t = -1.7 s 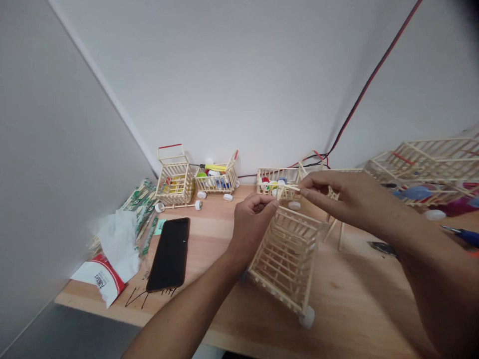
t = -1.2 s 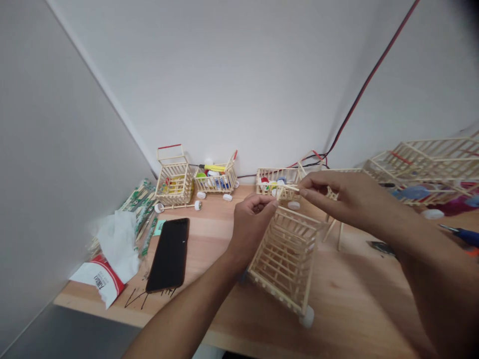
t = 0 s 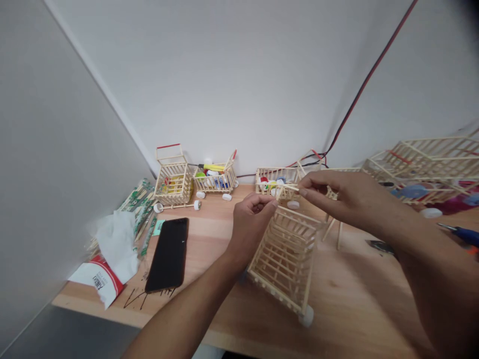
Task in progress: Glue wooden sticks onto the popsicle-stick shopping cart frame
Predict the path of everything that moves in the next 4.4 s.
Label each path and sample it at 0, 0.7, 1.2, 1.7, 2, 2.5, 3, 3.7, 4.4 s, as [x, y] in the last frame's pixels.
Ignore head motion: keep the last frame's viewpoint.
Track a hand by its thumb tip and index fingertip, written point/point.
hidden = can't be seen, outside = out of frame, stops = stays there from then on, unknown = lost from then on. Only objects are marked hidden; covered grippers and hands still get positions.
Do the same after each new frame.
left hand: [279, 202]/[279, 204] [277, 200]/[280, 202] [283, 192]/[287, 193] [286, 192]/[287, 197] [285, 192]/[286, 196] [283, 193]/[286, 198] [277, 190]/[285, 190] unknown

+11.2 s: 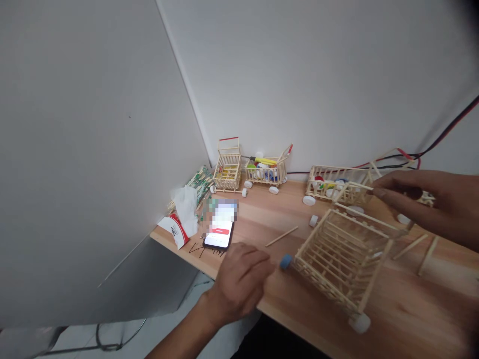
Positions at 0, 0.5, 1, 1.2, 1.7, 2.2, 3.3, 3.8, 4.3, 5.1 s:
left hand: [259, 277]/[280, 263] [317, 223]/[336, 217] [328, 183]/[343, 174] [330, 180]/[337, 174] [330, 190]/[339, 190] [334, 191]/[344, 193] [337, 191]/[354, 198] [338, 193]/[355, 198] stops

